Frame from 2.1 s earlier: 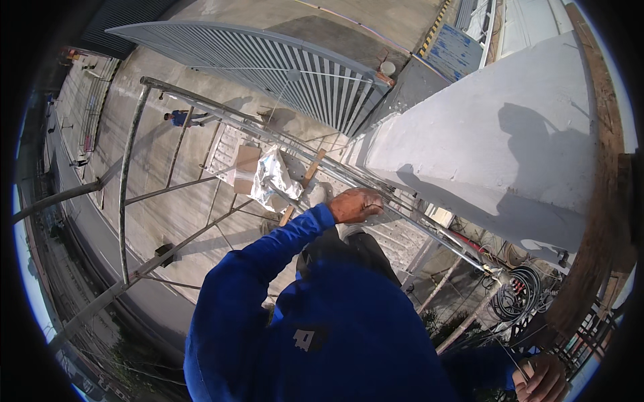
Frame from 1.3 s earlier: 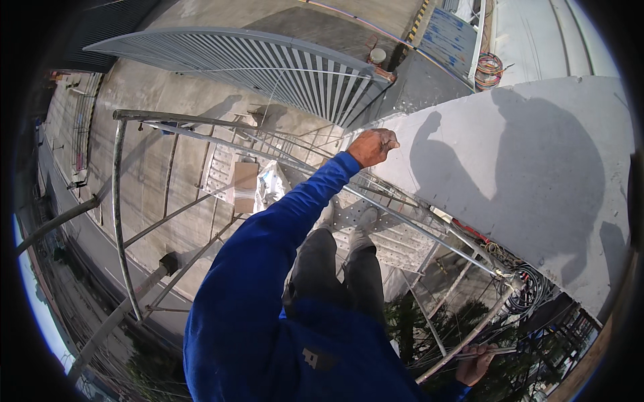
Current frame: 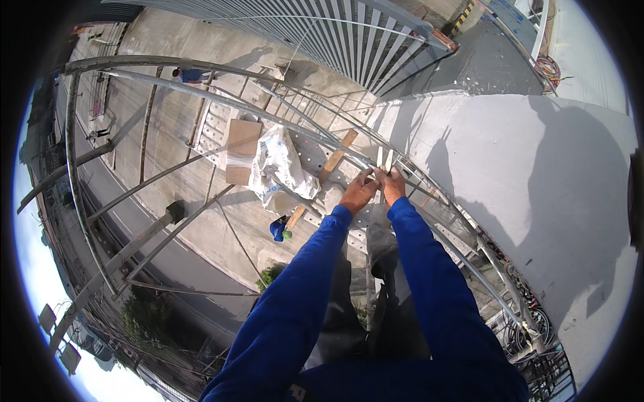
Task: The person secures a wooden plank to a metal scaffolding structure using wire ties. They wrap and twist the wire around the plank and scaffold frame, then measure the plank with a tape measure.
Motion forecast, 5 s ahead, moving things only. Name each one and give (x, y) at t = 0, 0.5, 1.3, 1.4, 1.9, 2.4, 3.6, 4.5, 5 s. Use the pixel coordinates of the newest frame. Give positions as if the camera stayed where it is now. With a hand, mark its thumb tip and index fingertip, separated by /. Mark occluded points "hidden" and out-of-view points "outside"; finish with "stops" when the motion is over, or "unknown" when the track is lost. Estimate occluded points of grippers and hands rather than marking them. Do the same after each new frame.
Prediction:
bundle of thin flat sticks: (384, 163) (346, 117) (324, 152) stops
metal claw hammer: (284, 187) (284, 187) (284, 187) (284, 187) (284, 187) (295, 177) (251, 151) stops
left hand: (379, 182)/(375, 171) (332, 153)/(328, 145) (293, 185)/(293, 182) (289, 184)/(289, 181) (273, 190)/(275, 186) (302, 195)/(298, 195) (250, 173)/(245, 169) (260, 171)/(260, 160) (288, 160)/(290, 159)
right hand: (377, 169)/(378, 168) (343, 124)/(349, 127) (318, 147)/(321, 143) (318, 147)/(319, 144) (318, 142)/(323, 141) (319, 103)/(322, 102) (311, 188)/(298, 184) (282, 148)/(281, 150) (284, 142)/(283, 144)

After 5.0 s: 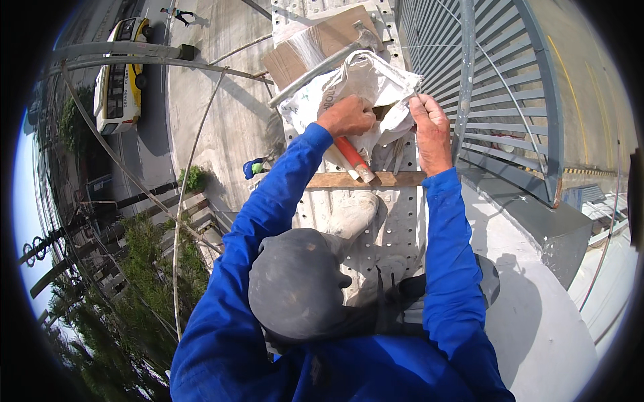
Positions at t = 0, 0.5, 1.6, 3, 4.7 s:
left hand: (369, 119)/(368, 120) (353, 123)/(353, 114) unknown
right hand: (413, 99)/(403, 98) (365, 136)/(364, 136) unknown

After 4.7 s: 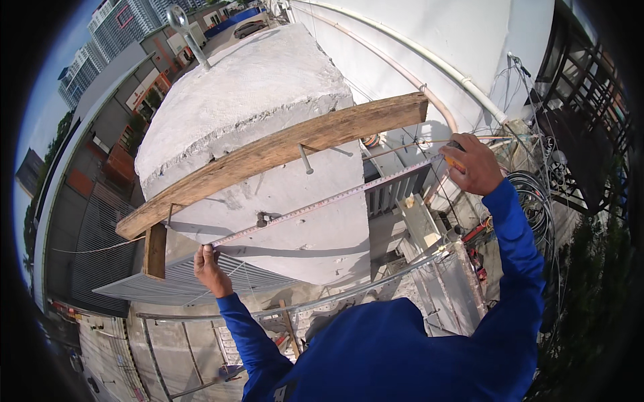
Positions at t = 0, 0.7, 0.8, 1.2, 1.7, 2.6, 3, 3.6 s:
left hand: (205, 247)/(207, 242) (204, 245)/(206, 240) (204, 245)/(206, 240) (204, 244)/(206, 241) (205, 244)/(207, 240) (215, 237)/(215, 231) (209, 243)/(210, 237) (207, 247)/(209, 241)
right hand: (455, 169)/(446, 150) (456, 167)/(447, 148) (456, 167)/(447, 148) (454, 167)/(444, 147) (454, 165)/(445, 147) (461, 157)/(449, 141) (458, 165)/(447, 146) (456, 166)/(446, 148)

